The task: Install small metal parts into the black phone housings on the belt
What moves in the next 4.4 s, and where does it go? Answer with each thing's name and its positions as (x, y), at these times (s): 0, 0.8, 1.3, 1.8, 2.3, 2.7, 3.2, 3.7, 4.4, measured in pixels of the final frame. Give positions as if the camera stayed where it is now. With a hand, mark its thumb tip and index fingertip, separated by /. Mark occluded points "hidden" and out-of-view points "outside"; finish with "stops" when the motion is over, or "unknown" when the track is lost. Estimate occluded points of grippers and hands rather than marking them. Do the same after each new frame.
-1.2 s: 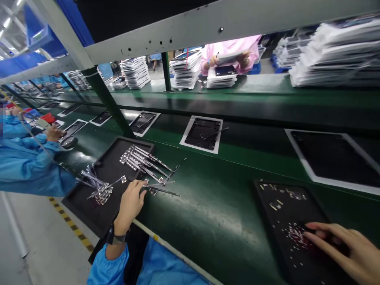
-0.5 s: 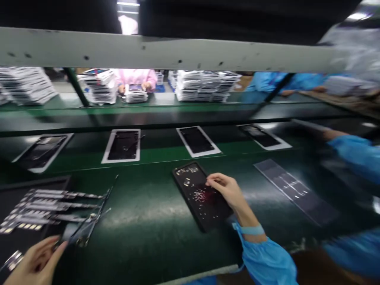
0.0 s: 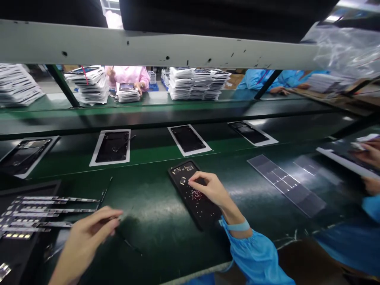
thin flex cable with metal connector: (126, 239) (158, 228) (156, 229) (156, 230) (154, 231) (153, 229) (155, 231) (155, 232) (155, 208)
left hand: (116, 220)/(115, 216) (163, 203)/(162, 201) (164, 202)/(160, 201) (163, 204)/(160, 203) (163, 204)/(160, 203) (162, 204)/(160, 201) (162, 205)/(161, 203) (162, 207)/(162, 206) (159, 206)/(160, 198)
right hand: (188, 181)/(189, 184) (166, 200)/(165, 207) (166, 200)/(164, 209) (164, 202)/(163, 209) (166, 203)/(163, 208) (167, 202)/(166, 207) (167, 205)/(166, 210) (166, 206)/(165, 211) (160, 198)/(163, 208)

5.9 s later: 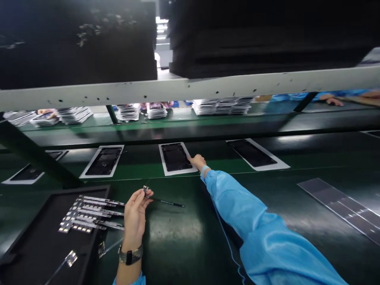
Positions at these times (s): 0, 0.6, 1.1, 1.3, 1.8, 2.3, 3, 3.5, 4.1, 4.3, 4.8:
black device housing: (176, 157) (174, 158) (185, 221) (188, 231) (183, 221) stops
white foam sheet: (178, 159) (174, 160) (186, 228) (188, 236) (183, 228) stops
thin flex cable with metal connector: (163, 200) (155, 195) (154, 178) (177, 181) (195, 217) (204, 227) (205, 231) (206, 232) (206, 230) stops
left hand: (145, 192)/(144, 190) (141, 190)/(139, 190) (145, 200)/(141, 194) (166, 200)/(161, 198) (190, 228)/(186, 221) (201, 239)/(195, 228) (200, 243)/(196, 232) (201, 246)/(200, 237) (202, 245)/(196, 235) (200, 246)/(196, 236) (198, 244)/(194, 233)
right hand: (189, 160)/(193, 159) (182, 158)/(185, 158) (208, 224)/(209, 236) (211, 238)/(209, 244) (201, 239)/(198, 243) (203, 244)/(201, 251) (201, 246)/(201, 255) (202, 248)/(202, 257) (203, 249)/(204, 258) (204, 249)/(203, 258) (203, 244)/(202, 254)

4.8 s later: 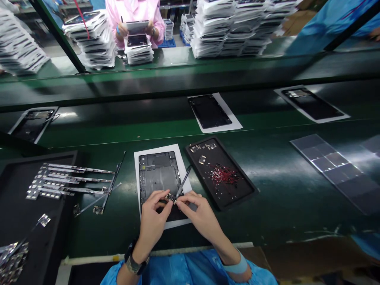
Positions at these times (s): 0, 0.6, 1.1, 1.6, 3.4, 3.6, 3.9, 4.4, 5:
black device housing: (160, 180) (160, 180) (160, 180) (160, 180) (136, 118) (129, 119) stops
black device housing: (210, 111) (210, 111) (210, 111) (210, 111) hidden (161, 179) stops
white foam sheet: (161, 185) (161, 185) (161, 185) (161, 185) (140, 121) (131, 121) stops
white foam sheet: (215, 112) (215, 112) (215, 112) (215, 112) hidden (166, 185) stops
thin flex cable with metal connector: (182, 185) (185, 188) (186, 189) (186, 190) (131, 118) stops
thin flex cable with metal connector: (107, 196) (107, 196) (107, 196) (107, 196) hidden hidden hidden (107, 198) (97, 214)
left hand: (172, 201)/(170, 191) (173, 203)/(174, 191) (173, 203)/(175, 192) (173, 204)/(174, 194) (133, 96)/(134, 98) (118, 106)/(121, 106) (98, 176)/(98, 177) (96, 213)/(94, 209) (58, 238)/(51, 225)

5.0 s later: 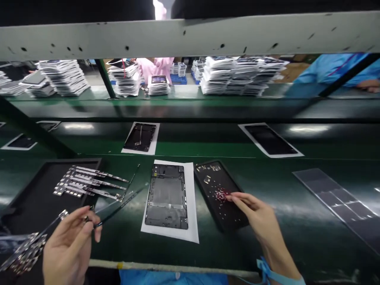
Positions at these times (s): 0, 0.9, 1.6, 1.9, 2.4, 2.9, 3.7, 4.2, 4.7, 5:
thin flex cable with metal connector: (118, 209) (173, 205) (170, 214) (170, 215) (169, 215) (173, 212) (173, 210) (170, 210) (160, 182) (171, 198)
left hand: (90, 220)/(84, 211) (176, 194)/(178, 191) (178, 200)/(177, 200) (177, 200)/(177, 200) (177, 201)/(177, 201) (177, 197)/(177, 188) (175, 197)/(179, 187) (176, 197)/(177, 192) (152, 183)/(148, 176) (166, 201)/(164, 197)
right hand: (228, 194)/(228, 194) (181, 197)/(181, 202) (177, 204)/(181, 211) (177, 203)/(180, 209) (177, 205)/(179, 208) (178, 190)/(179, 200) (178, 191)/(179, 201) (181, 191)/(180, 200) (175, 214)/(177, 215) (176, 210)/(174, 215)

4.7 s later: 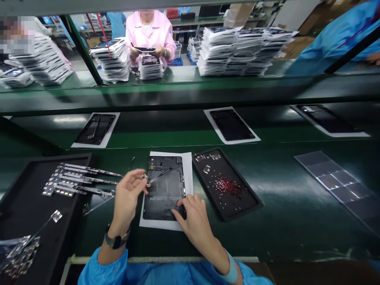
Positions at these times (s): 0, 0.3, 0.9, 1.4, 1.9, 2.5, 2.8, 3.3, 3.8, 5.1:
black device housing: (164, 188) (163, 184) (163, 184) (163, 184) (163, 184) (163, 184) (163, 184) (163, 184) (163, 184) (155, 156)
white foam sheet: (168, 191) (167, 190) (167, 190) (167, 190) (167, 190) (167, 190) (167, 190) (167, 190) (167, 190) (159, 160)
thin flex cable with metal connector: (158, 176) (170, 191) (175, 190) (176, 189) (179, 191) (179, 191) (179, 191) (179, 191) (180, 192) (154, 158)
left hand: (148, 179)/(144, 171) (165, 196)/(163, 191) (171, 198)/(168, 195) (170, 198)/(167, 195) (172, 201)/(171, 193) (170, 203)/(170, 193) (170, 202)/(171, 192) (170, 203)/(172, 193) (172, 202)/(172, 193) (153, 129)/(150, 129)
right hand: (175, 207)/(178, 207) (175, 203)/(174, 209) (174, 204)/(173, 208) (174, 204)/(174, 209) (176, 198)/(176, 209) stops

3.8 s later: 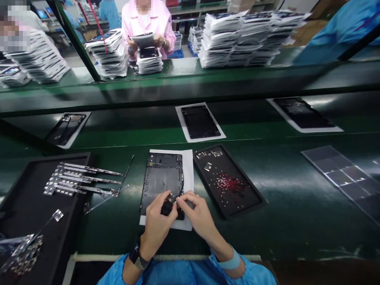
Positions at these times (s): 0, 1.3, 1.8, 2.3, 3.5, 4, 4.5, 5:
black device housing: (163, 183) (155, 154) (147, 127) (141, 126) (117, 128) stops
black device housing: (199, 121) hidden hidden (178, 192) (172, 191) stops
white foam sheet: (167, 188) (159, 157) (150, 128) (145, 128) (117, 130) stops
white foam sheet: (199, 123) hidden hidden (174, 193) stops
thin flex cable with metal connector: (180, 191) (154, 156) (146, 128) (140, 127) (116, 129) stops
thin flex cable with metal connector: (126, 175) (126, 175) (126, 175) (126, 175) (126, 175) (122, 177) (139, 183) (153, 219)
left hand: (172, 201)/(172, 192) (152, 126)/(150, 126) (145, 106)/(142, 105) (128, 124)/(125, 125) (97, 215)/(99, 209) (115, 195)/(115, 193) (135, 190)/(133, 180) (151, 195)/(152, 188)

